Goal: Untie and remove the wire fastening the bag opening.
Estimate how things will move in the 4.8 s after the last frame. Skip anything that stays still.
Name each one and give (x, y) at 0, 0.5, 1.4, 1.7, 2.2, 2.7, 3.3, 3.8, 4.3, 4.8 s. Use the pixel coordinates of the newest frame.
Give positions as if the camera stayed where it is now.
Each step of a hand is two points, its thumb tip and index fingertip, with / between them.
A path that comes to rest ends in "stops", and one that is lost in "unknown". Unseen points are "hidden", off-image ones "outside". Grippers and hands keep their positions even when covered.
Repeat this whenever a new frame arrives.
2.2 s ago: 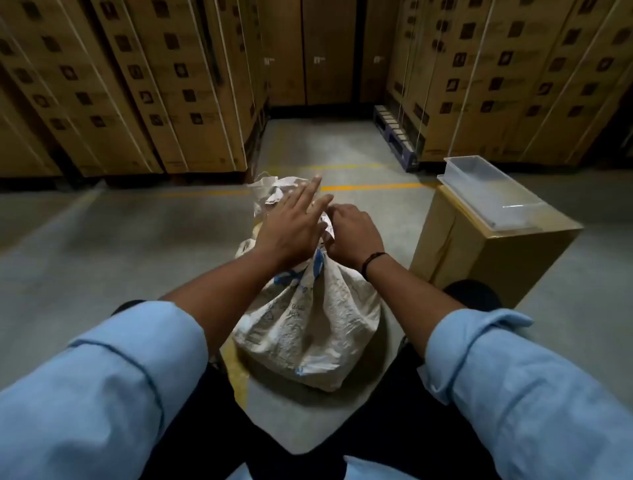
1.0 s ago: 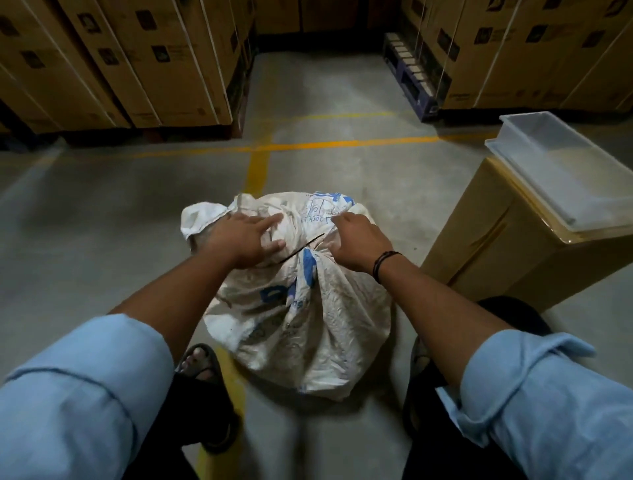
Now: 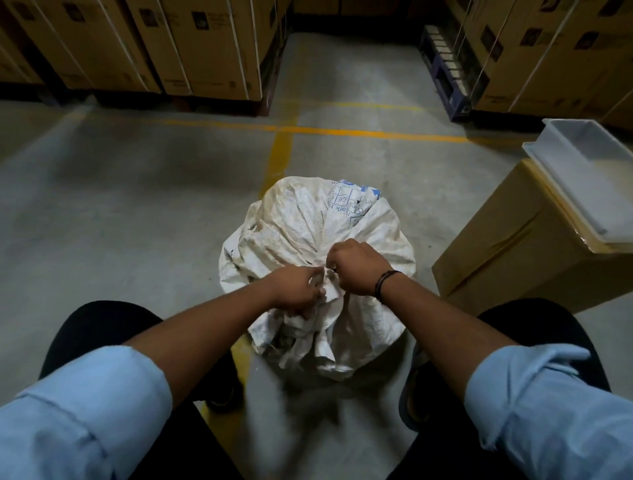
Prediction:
thin black wire tie: (324, 271) (335, 267) (343, 270) (345, 272) (348, 273) (344, 275) (340, 276) (336, 276) (339, 279) (338, 283)
left hand: (321, 286)/(319, 270) (326, 274)/(320, 272) (332, 262)/(331, 261) (333, 271)/(334, 269) (350, 274)/(332, 262) (347, 271)/(327, 259) (339, 272)/(324, 265) (329, 276)/(322, 270) (337, 278)/(322, 269) (336, 280)/(324, 270)
right hand: (339, 270)/(331, 267) (353, 262)/(356, 268) (353, 269)/(352, 275) (357, 272)/(355, 278) (359, 272)/(358, 280) (356, 272)/(350, 278) (353, 287)/(349, 283) (346, 282)/(341, 281) (353, 286)/(340, 283) (357, 300)/(339, 289)

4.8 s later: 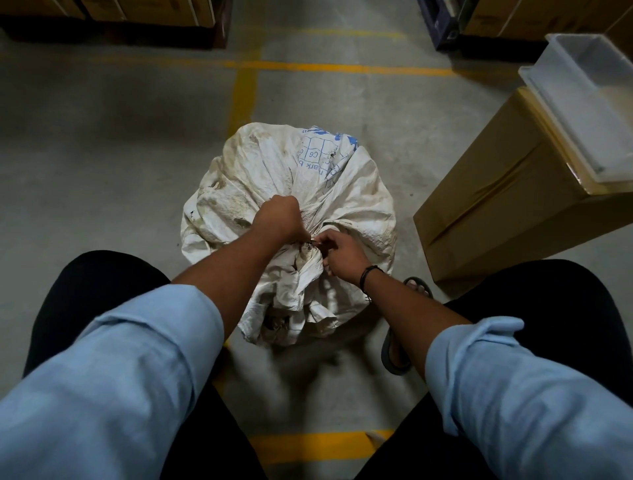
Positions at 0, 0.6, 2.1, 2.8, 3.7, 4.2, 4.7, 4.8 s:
thin black wire tie: (314, 242) (315, 243) (314, 220) (318, 229) (314, 240) stops
left hand: (311, 240)/(298, 229) (300, 239)/(297, 236) (314, 230)/(314, 214) (306, 225)/(309, 226) (304, 239)/(304, 238) (306, 240)/(301, 239) (315, 240)/(296, 238) (314, 239)/(297, 236)
right hand: (335, 260)/(316, 249) (325, 251)/(317, 249) (323, 223)/(332, 229) (322, 230)/(328, 238) (330, 228)/(320, 245) (326, 228)/(313, 239) (325, 225)/(308, 236) (324, 226)/(307, 237)

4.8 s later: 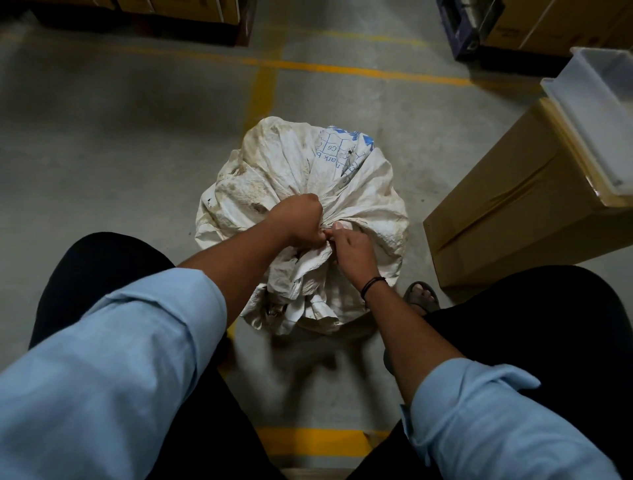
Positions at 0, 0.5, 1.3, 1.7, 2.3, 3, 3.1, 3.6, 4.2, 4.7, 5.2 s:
thin black wire tie: (327, 236) (320, 233) (317, 234) (321, 235) (324, 235) (322, 238) (322, 238) (321, 242) (320, 233) (335, 229) (339, 226)
left hand: (328, 234)/(312, 230) (307, 225)/(307, 230) (299, 229)/(311, 233) (319, 237)/(313, 229) (317, 235)/(316, 228) (331, 237)/(311, 226) (330, 236)/(311, 228) (315, 239)/(307, 234) (312, 240)/(318, 231) (326, 232)/(330, 224) (327, 229)/(332, 219)
right hand: (339, 222)/(321, 232) (325, 234)/(321, 236) (335, 250)/(322, 237) (332, 247)/(323, 235) (333, 245)/(324, 236) (334, 252)/(319, 239) (334, 253)/(318, 239) (331, 255)/(319, 244) (324, 237)/(322, 239) (342, 237)/(340, 236) (345, 236)/(343, 233)

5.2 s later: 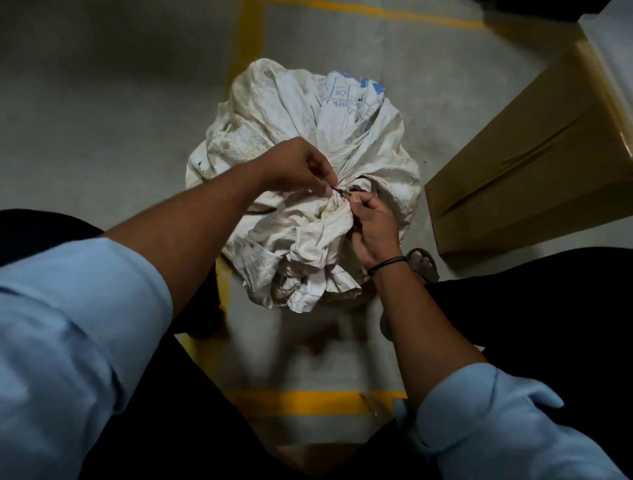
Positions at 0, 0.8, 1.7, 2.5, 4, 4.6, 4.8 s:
thin black wire tie: (341, 192) (341, 196) (337, 204) (333, 209) (324, 207) stops
left hand: (328, 195)/(333, 183) (339, 195)/(329, 185) (365, 204)/(323, 194) (335, 205)/(316, 199) (318, 203)/(312, 198) stops
right hand: (347, 203)/(345, 200) (344, 206)/(342, 203) (344, 215)/(329, 202) (342, 229)/(324, 209) (335, 231)/(315, 208) (343, 224)/(323, 215) (339, 229)/(332, 220)

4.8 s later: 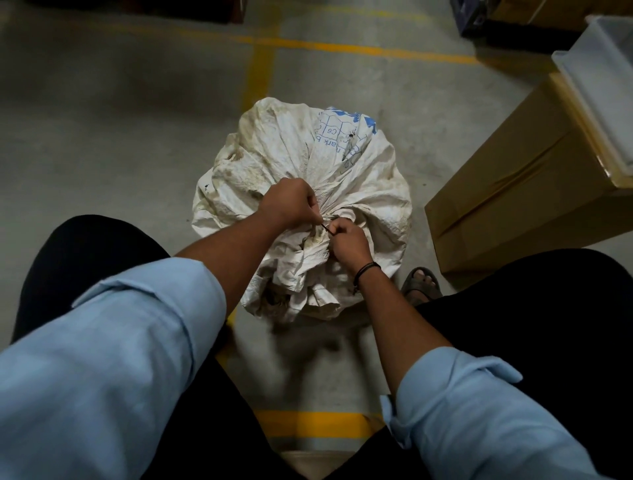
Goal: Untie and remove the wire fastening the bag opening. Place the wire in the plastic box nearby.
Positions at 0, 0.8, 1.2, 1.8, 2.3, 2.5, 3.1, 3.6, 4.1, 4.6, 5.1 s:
thin black wire tie: (325, 228) (317, 216) (312, 217) (324, 198) (365, 157) (390, 140) outside outside outside hidden hidden
left hand: (317, 219)/(311, 216) (313, 219)/(313, 217) (300, 218)/(305, 214) (312, 215)/(313, 210) (368, 154)/(363, 152) (388, 129)/(386, 130) outside outside outside (566, 37)/(565, 28) (317, 148)/(320, 149)
right hand: (337, 245)/(330, 237) (317, 219)/(316, 214) (316, 222)/(316, 219) (341, 200)/(341, 199) (383, 164)/(384, 158) (391, 154)/(396, 142) (629, 79)/outside outside outside outside/(627, 69) (376, 174)/(378, 181)

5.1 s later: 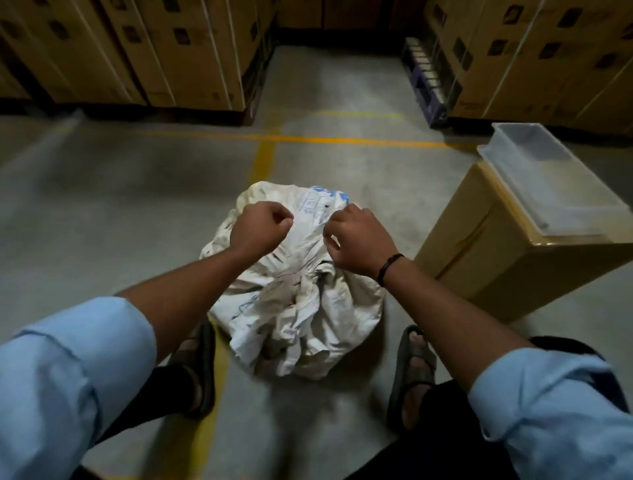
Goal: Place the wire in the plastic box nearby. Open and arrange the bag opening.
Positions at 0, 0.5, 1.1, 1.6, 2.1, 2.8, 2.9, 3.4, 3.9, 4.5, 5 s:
white woven sack: (294, 279) (298, 274) (293, 279) (290, 279) (291, 277) (299, 272) (301, 267) (306, 263) (313, 259) (312, 234) (314, 259)
left hand: (288, 221)/(291, 222) (240, 287)/(243, 285) (254, 246)/(254, 243) (283, 251)/(278, 253) (311, 224)/(309, 207) (325, 275)/(289, 221) (314, 265)/(272, 194) (292, 252)/(275, 178) (313, 271)/(317, 183) (239, 192)/(247, 190) (357, 324)/(350, 245)
right hand: (333, 240)/(337, 245) (262, 354)/(253, 304) (322, 222)/(323, 225) (321, 254)/(316, 230) (340, 297)/(346, 229) (347, 259)/(374, 198) (346, 258)/(363, 202) (312, 305)/(306, 252) (328, 188)/(324, 183) (324, 219)/(357, 180) (330, 235)/(360, 203)

